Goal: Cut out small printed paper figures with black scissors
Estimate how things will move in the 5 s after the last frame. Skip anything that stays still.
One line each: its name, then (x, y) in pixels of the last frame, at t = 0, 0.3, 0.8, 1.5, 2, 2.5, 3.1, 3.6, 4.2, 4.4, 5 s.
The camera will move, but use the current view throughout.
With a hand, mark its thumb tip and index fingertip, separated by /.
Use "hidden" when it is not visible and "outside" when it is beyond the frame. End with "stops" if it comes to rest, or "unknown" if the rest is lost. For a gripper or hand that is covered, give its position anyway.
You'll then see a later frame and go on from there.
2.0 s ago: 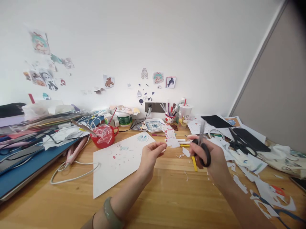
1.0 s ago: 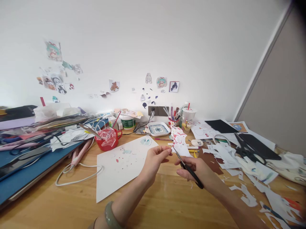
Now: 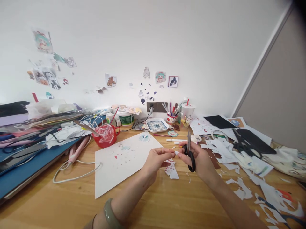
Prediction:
black-handled scissors: (190, 153) (190, 153) (188, 156) (183, 161) (181, 163) stops
tiny paper figure cutout: (176, 153) (177, 155) (177, 158) (169, 143) (171, 144) stops
left hand: (175, 153)/(174, 153) (176, 155)/(175, 156) (175, 158)/(176, 158) (168, 145)/(167, 145) (170, 146)/(169, 147) stops
right hand: (177, 153)/(180, 145) (178, 154)/(180, 146) (178, 159)/(179, 149) (173, 159)/(172, 155) (169, 164)/(170, 160) (171, 164)/(171, 162) (171, 166)/(172, 163) stops

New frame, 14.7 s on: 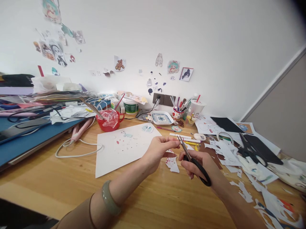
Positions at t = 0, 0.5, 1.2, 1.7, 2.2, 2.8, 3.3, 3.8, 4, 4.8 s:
black-handled scissors: (193, 161) (192, 161) (193, 160) (192, 160) (192, 159) (200, 153) (199, 155) (200, 154) (201, 153) (191, 162)
tiny paper figure cutout: (181, 142) (180, 142) (181, 142) (181, 142) (180, 142) (185, 154) (186, 157) (186, 154) (187, 153) (182, 143)
left hand: (181, 142)/(180, 144) (180, 141)/(180, 145) (181, 142)/(180, 146) (181, 143)/(181, 146) (181, 142)/(180, 145) (185, 155)/(186, 157) (184, 158)/(185, 160) (184, 152)/(185, 156) (186, 155)/(186, 156) (182, 144)/(183, 147)
right hand: (179, 162)/(181, 163) (179, 161)/(182, 163) (179, 160)/(181, 162) (178, 159)/(181, 162) (179, 158)/(182, 162) (187, 152)/(189, 144) (187, 155)/(188, 147) (187, 154)/(189, 146) (188, 153)/(190, 145) (178, 160)/(178, 156)

